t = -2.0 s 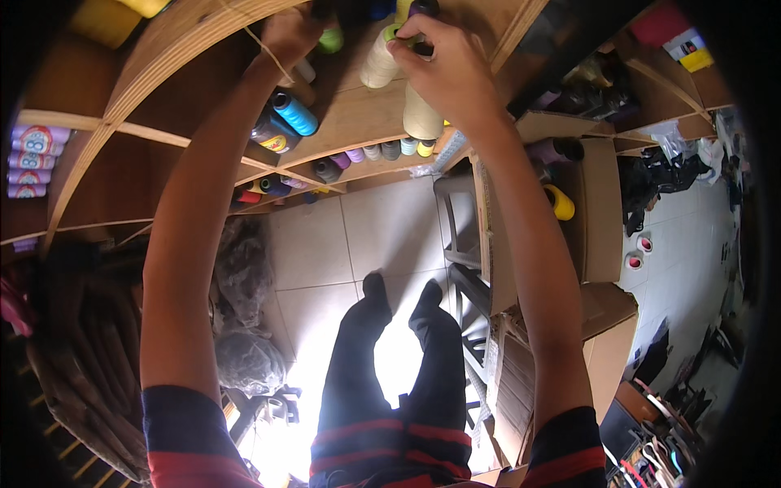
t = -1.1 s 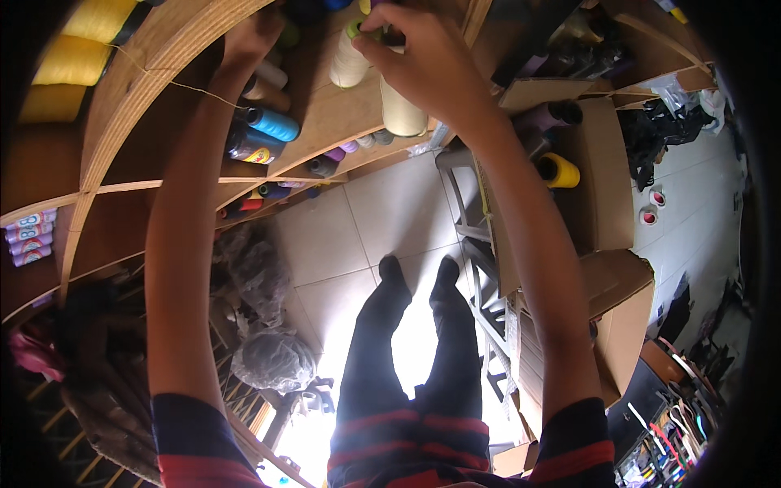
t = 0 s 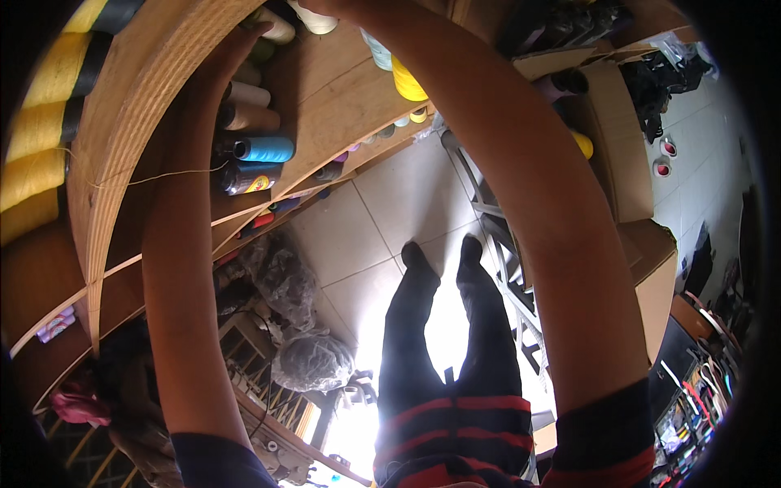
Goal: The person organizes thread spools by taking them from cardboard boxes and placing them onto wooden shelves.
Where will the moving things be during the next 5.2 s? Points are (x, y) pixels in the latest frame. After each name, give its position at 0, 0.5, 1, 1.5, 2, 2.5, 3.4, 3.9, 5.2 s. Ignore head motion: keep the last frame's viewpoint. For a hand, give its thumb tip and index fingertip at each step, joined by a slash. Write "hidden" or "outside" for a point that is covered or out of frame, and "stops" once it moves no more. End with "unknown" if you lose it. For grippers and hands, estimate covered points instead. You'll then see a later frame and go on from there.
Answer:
cream thread spool with dark core: (316, 17) (301, 17) (299, 17) (302, 13) stops
dark gray thread spool with lime core: hidden hidden hidden hidden hidden hidden (596, 269) (596, 269) (600, 298)
left hand: (265, 24)/(245, 4) (264, 23)/(248, 1) (263, 22)/outside (261, 18)/outside (318, 82)/(312, 72) (588, 242)/(596, 238) (563, 264)/(576, 252) (561, 259)/(578, 258) (611, 318)/(621, 295)
right hand: outside outside outside (271, 7)/outside (455, 178)/(446, 162) (621, 312)/(622, 305) (556, 336)/(558, 329) (556, 337)/(556, 329) (590, 341)/(626, 318)

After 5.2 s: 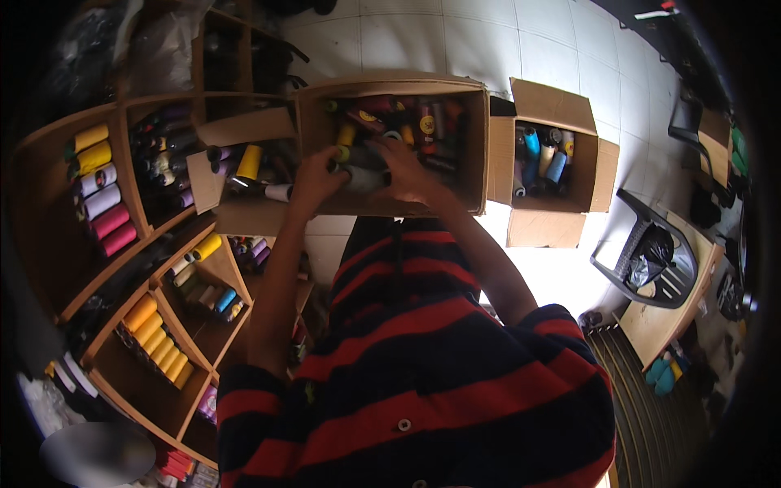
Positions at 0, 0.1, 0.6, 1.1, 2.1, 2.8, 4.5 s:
white thread spool: hidden hidden (357, 153) (371, 161) (277, 247) (290, 351) (225, 299)
sage green thread spool: (359, 178) (352, 184) (385, 154) (400, 163) (268, 275) (287, 385) (214, 322)
dark gray thread spool with lime core: (358, 157) (358, 160) (374, 104) (384, 116) (292, 196) (291, 320) (218, 255)
left hand: (345, 174)/(340, 151) (344, 179)/(342, 157) (349, 125)/(359, 98) (363, 148)/(342, 114) (282, 252)/(264, 226) (299, 363)/(278, 348) (223, 299)/(210, 307)
right hand: (373, 189)/(373, 141) (365, 206)/(357, 143) (395, 140)/(369, 122) (414, 142)/(385, 139) (272, 243)/(271, 215) (293, 365)/(274, 339) (221, 291)/(209, 279)

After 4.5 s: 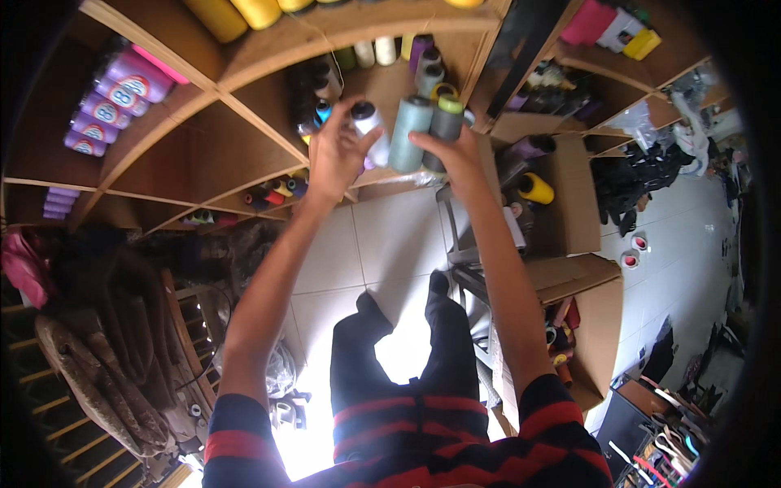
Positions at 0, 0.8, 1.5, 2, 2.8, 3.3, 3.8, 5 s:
white thread spool: (371, 134) (344, 66) (351, 70) (351, 70) (351, 70) (351, 70) (351, 70) (356, 101)
sage green thread spool: (410, 134) (419, 102) (406, 109) (375, 63) stops
dark gray thread spool with lime core: (443, 132) (437, 101) (419, 107) (439, 125) (382, 74) (392, 69) (378, 77) hidden
left hand: (383, 133)/(362, 102) (350, 57)/(336, 48) (402, 116)/(402, 90) (371, 61)/(356, 38) (347, 70)/(342, 49) (347, 60)/(346, 54) (338, 57)/(337, 53) (345, 95)/(343, 86)
right hand: (412, 138)/(422, 113) (408, 112)/(426, 86) (398, 117)/(412, 97) (419, 127)/(430, 119) (379, 63)/(385, 51) (389, 53)/(392, 47) (376, 62)/(375, 48) (350, 40)/(350, 34)

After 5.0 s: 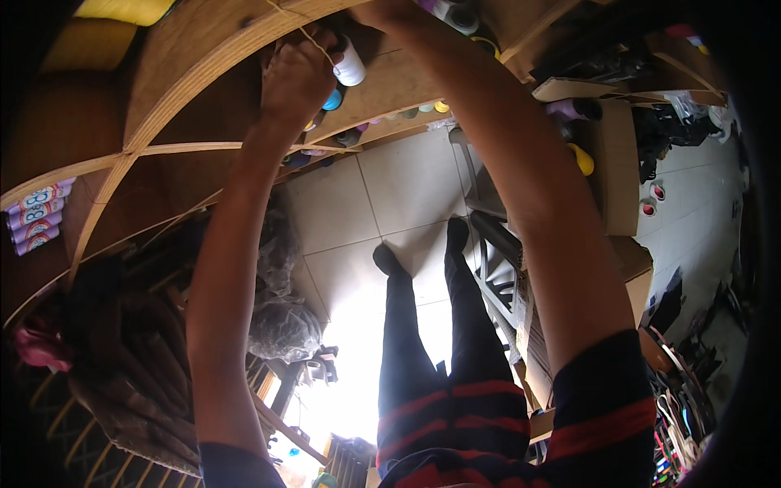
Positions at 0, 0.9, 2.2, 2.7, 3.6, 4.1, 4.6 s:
white thread spool: (347, 61) hidden hidden outside stops
left hand: (330, 58)/(326, 46) (351, 51)/(348, 46) (318, 12)/outside (313, 54)/(318, 33) (453, 309)/(443, 312) (581, 373)/(576, 371) unknown
right hand: outside (395, 8)/outside outside outside (563, 368)/(569, 361) (581, 401)/(592, 394) (543, 429)/(550, 424)

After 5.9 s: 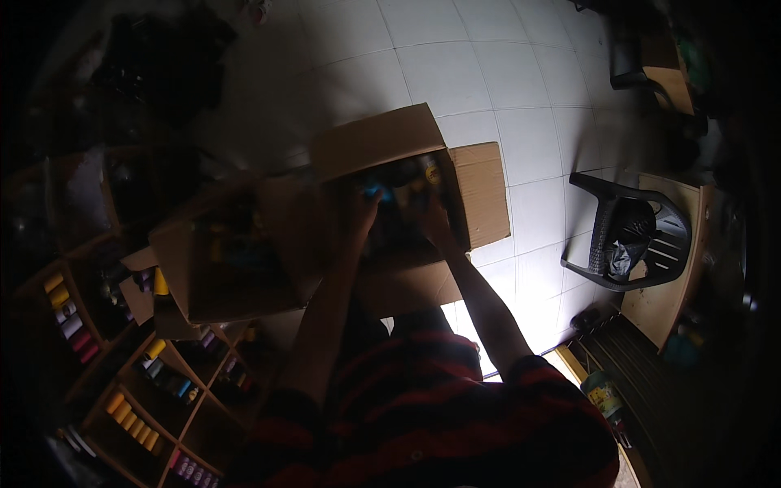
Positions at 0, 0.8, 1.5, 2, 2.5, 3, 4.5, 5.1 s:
turquoise thread spool: (376, 193) (375, 224) (330, 285) (310, 311) (262, 350) (250, 418) (187, 392) (182, 399)
light blue thread spool: hidden (393, 221) (334, 268) (306, 299) (241, 360) (231, 426) (178, 395) (173, 399)
deep blue thread spool: hidden hidden hidden (403, 214) (327, 242) (231, 347) (154, 339) (154, 342)
left hand: (380, 192)/(366, 182) (383, 231)/(379, 206) (316, 267)/(337, 259) (297, 299)/(322, 284) (249, 338)/(267, 320) (244, 414)/(246, 397) (180, 390)/(179, 376) (176, 397)/(174, 381)
right hand: (405, 208)/(430, 186) (394, 203)/(392, 198) (404, 232)/(395, 225) (390, 207)/(395, 195) (307, 236)/(299, 234) (216, 360)/(212, 345) (150, 345)/(142, 340) (161, 376)/(160, 369)

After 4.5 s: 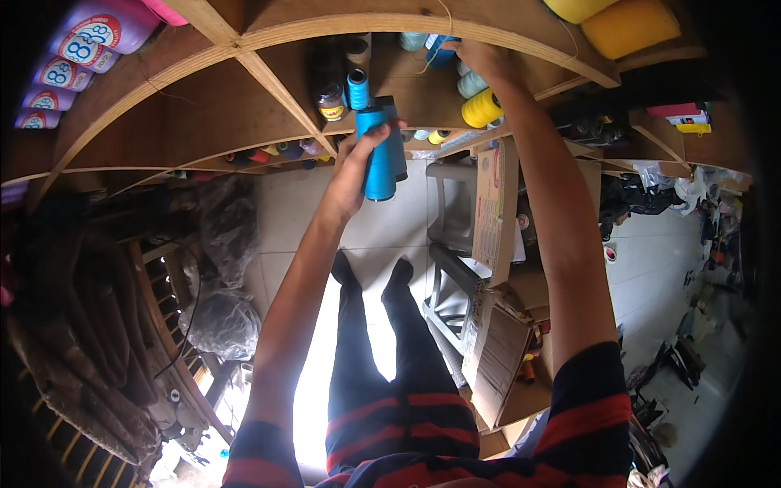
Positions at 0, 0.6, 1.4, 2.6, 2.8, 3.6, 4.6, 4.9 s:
turquoise thread spool: (376, 155) (375, 140) (389, 176) (399, 180) (399, 155) (402, 51) (431, 49) (431, 49)
light blue thread spool: (394, 139) (398, 128) (415, 50) (418, 52) (415, 52) (421, 53) (452, 52) (452, 52)
left hand: (383, 126)/(399, 124) (376, 111)/(402, 111) (395, 153)/(403, 142) (407, 164)/(415, 161) (413, 135)/(408, 137) (405, 41)/(390, 6) (415, 111)/(420, 95) (385, 256)/(391, 248)
right hand: (441, 41)/(454, 27) (405, 53)/(406, 45) (419, 34)/(423, 20) (420, 37)/(425, 28) (417, 42)/(422, 35) (422, 23)/(427, 15) (417, 131)/(423, 112) (467, 252)/(476, 236)

